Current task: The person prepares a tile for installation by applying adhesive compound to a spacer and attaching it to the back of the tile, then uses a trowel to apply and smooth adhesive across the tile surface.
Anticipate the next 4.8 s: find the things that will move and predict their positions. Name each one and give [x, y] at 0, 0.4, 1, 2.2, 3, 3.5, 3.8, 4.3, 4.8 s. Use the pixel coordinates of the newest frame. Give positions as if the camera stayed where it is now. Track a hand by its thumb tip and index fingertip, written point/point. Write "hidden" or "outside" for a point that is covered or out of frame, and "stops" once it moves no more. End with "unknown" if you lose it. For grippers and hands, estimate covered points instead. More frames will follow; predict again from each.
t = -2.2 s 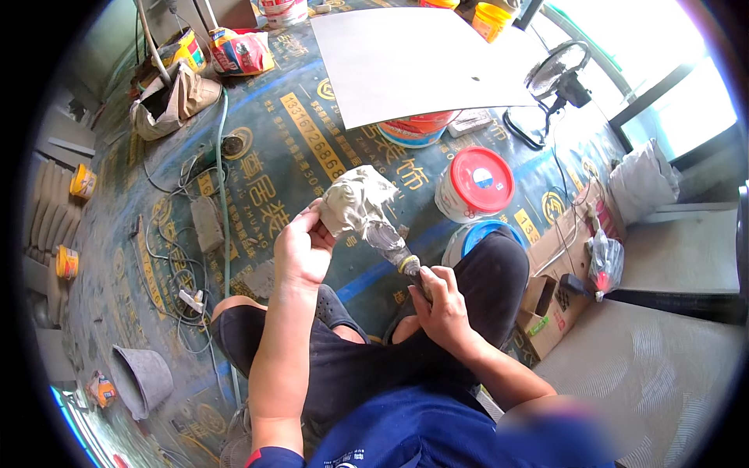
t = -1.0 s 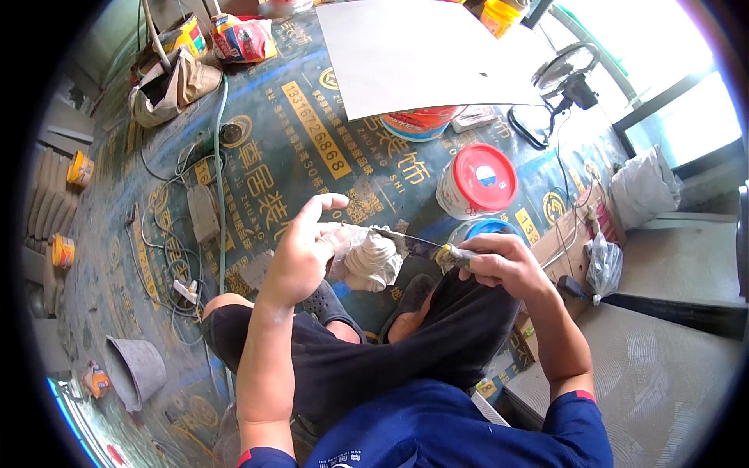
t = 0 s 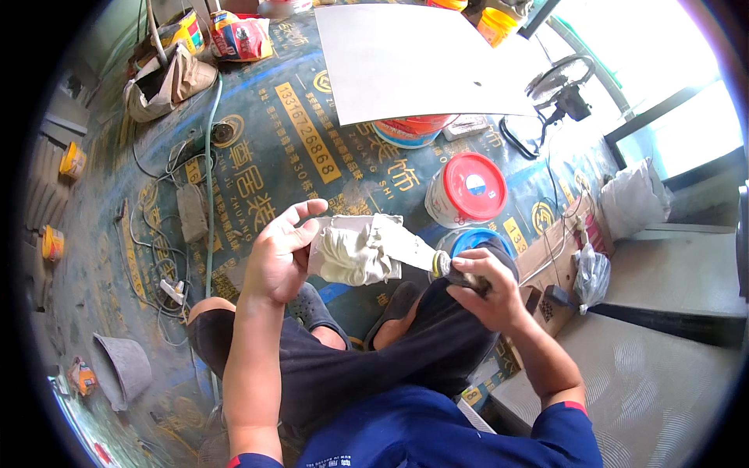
small square plate with adhesive paste: [356, 248] [351, 247] [347, 274] [351, 239] [352, 230] [357, 226] [361, 228] [356, 215] [355, 217]
putty knife with yellow-gray handle: [434, 262] [446, 268] [461, 268] [423, 259] [379, 280] [412, 262] [402, 271] [430, 257] [406, 261]
left hand: [312, 218]/[323, 204] [306, 223]/[315, 208] [313, 234]/[315, 209] [317, 220]/[321, 211] [329, 214]/[329, 214] [325, 212]/[332, 208] [324, 218]/[332, 212] [316, 205]/[323, 199] [319, 208]/[325, 199]
right hand: [456, 291]/[456, 264] [468, 294]/[467, 270] [497, 281]/[483, 262] [447, 267]/[437, 272] [400, 293]/[385, 299] [427, 292]/[435, 269] [415, 303]/[418, 282] [454, 288]/[448, 268] [418, 287]/[417, 278]

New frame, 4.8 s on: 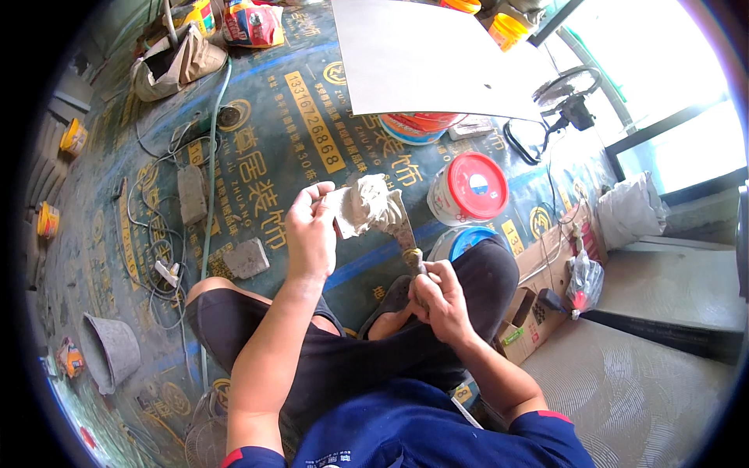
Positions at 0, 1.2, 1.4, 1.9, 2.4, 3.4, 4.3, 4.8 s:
small square plate with adhesive paste: [364, 206] [380, 203] [373, 200] [344, 203] [366, 234] [371, 234] [366, 221] [367, 221]
putty knife with yellow-gray handle: [411, 253] [403, 263] [400, 266] [451, 233] [431, 250] [439, 249] [420, 257] [384, 278]
left hand: [329, 194]/[334, 186] [333, 201]/[342, 194] [326, 199]/[335, 192] [301, 188]/[302, 166] [345, 213]/[346, 191] [337, 204]/[342, 192] [328, 202]/[333, 195] [341, 203]/[342, 200]
right hand: [421, 279]/[420, 271] [400, 293]/[415, 276] [401, 296]/[414, 277] [483, 254]/[461, 251] [463, 256]/[448, 259] [469, 275]/[466, 249] [438, 270]/[433, 279] [390, 293]/[380, 306]

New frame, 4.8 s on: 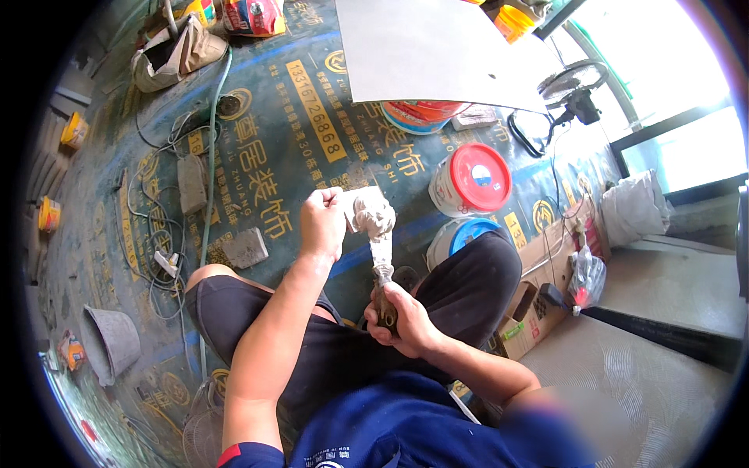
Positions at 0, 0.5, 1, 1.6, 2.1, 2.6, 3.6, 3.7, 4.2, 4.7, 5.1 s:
small square plate with adhesive paste: [366, 211] [369, 207] [369, 209] [368, 205] [366, 211] [357, 196] [363, 210] [364, 216] [357, 203] [363, 208] [363, 208]
putty knife with yellow-gray handle: [383, 269] [403, 269] [420, 249] [445, 240] [434, 240] [415, 256] [440, 249] [454, 233] [406, 258] [426, 248] [423, 259]
left hand: [340, 191]/[341, 189] [339, 194]/[341, 191] [334, 194]/[327, 176] [333, 192]/[328, 174] [326, 193]/[325, 180] [327, 182]/[321, 172] [333, 190]/[327, 177] [335, 193]/[330, 180] [323, 191]/[318, 180] [330, 189]/[325, 180] [323, 192]/[318, 182]
right hand: [389, 284]/[378, 297] [423, 284]/[402, 300] [426, 278]/[435, 250] [465, 268]/[454, 247] [452, 252]/[444, 256] [443, 267]/[419, 279] [460, 284]/[463, 259] [474, 267]/[475, 245] [430, 265]/[413, 279] [436, 280]/[445, 258] [444, 285]/[445, 264]

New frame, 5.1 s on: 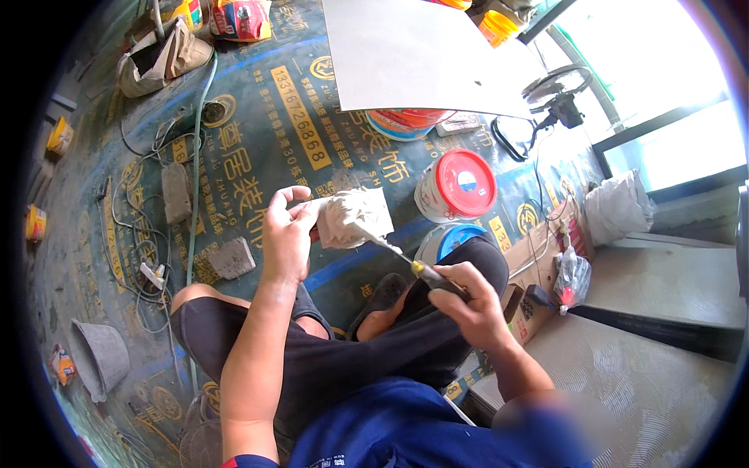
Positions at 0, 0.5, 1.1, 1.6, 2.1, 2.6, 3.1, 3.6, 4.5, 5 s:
small square plate with adhesive paste: [353, 218] [363, 225] [353, 237] [371, 244] [364, 256] [348, 238] [362, 249] [338, 228] [340, 218] [340, 220]
putty knife with yellow-gray handle: [415, 267] [438, 257] [430, 261] [440, 257] [446, 275] [487, 262] [435, 269] [467, 264] [458, 229] [447, 243]
left hand: [313, 202]/[307, 191] [330, 210]/[324, 188] [325, 212]/[319, 195] [327, 209]/[329, 196] [321, 219]/[321, 203] [303, 206]/[301, 195] [319, 215]/[321, 205] [296, 202]/[296, 194] stops
right hand: [436, 292]/[437, 271] [467, 263]/[459, 268] [459, 282]/[455, 260] [452, 282]/[458, 253] [464, 287]/[470, 270] [490, 287]/[502, 262] [470, 268]/[449, 278] [495, 270]/[474, 278] [470, 262]/[472, 231] [464, 253]/[465, 246]

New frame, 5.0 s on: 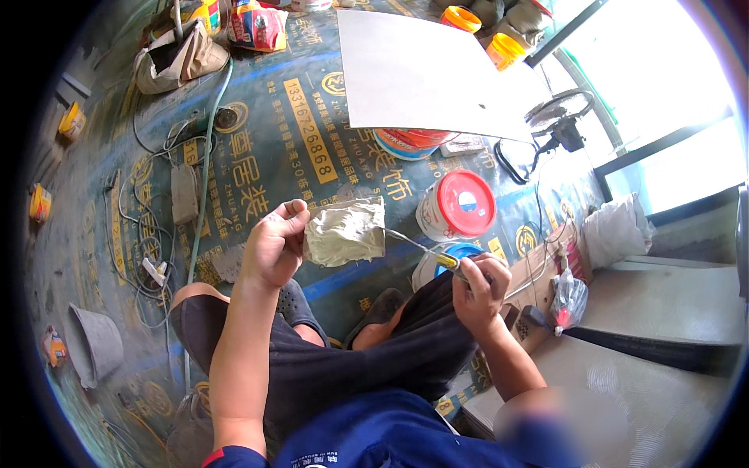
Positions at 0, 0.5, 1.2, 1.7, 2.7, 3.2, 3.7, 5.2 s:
small square plate with adhesive paste: [344, 230] [353, 246] [346, 228] [356, 221] [360, 204] [333, 185] [341, 184] [345, 203]
putty knife with yellow-gray handle: [445, 259] [440, 237] [377, 271] [404, 266] [395, 264] [395, 247] [382, 272] [420, 256]
left hand: [301, 209]/[304, 203] [315, 215]/[308, 205] [319, 216]/[317, 211] [325, 209]/[324, 201] [317, 204]/[318, 196] [286, 190]/[285, 178] [297, 191]/[295, 180] [308, 197]/[303, 183]
right hand: [461, 269]/[462, 261] [468, 258]/[463, 233] [381, 303]/[390, 280] [421, 286]/[417, 277] [399, 291]/[408, 272] [395, 283]/[410, 255] [386, 307]/[392, 278] [447, 267]/[425, 263]

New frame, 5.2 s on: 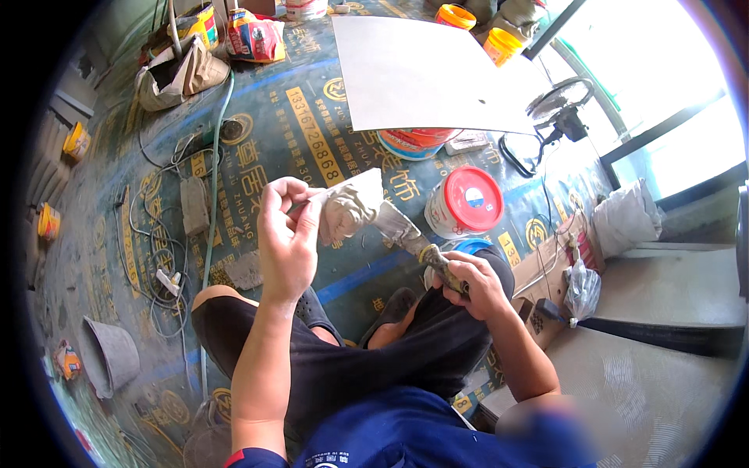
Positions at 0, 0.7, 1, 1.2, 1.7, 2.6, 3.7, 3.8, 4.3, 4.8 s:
small square plate with adhesive paste: [349, 205] [375, 222] [371, 228] [370, 234] [373, 239] [370, 228] [340, 170] [345, 173] [348, 175] [378, 207]
putty knife with yellow-gray handle: [427, 253] [425, 268] [442, 258] [429, 267] [429, 275] [443, 247] [398, 260] [385, 264] [396, 274] [433, 252]
left hand: [313, 201]/[307, 187] [344, 218]/[339, 207] [340, 215]/[332, 204] [340, 217]/[332, 207] [337, 222]/[332, 211] [338, 214]/[331, 203] [285, 177]/[283, 163] [292, 177]/[289, 161] [298, 177]/[291, 161] [331, 206]/[331, 195]
right hand: [454, 262]/[433, 259] [451, 278]/[422, 277] [460, 283]/[459, 258] [449, 292]/[446, 271] [455, 299]/[448, 273] [466, 270]/[462, 249] [422, 274]/[406, 269] [410, 278]/[395, 272] [425, 285]/[405, 277] [436, 283]/[450, 258]

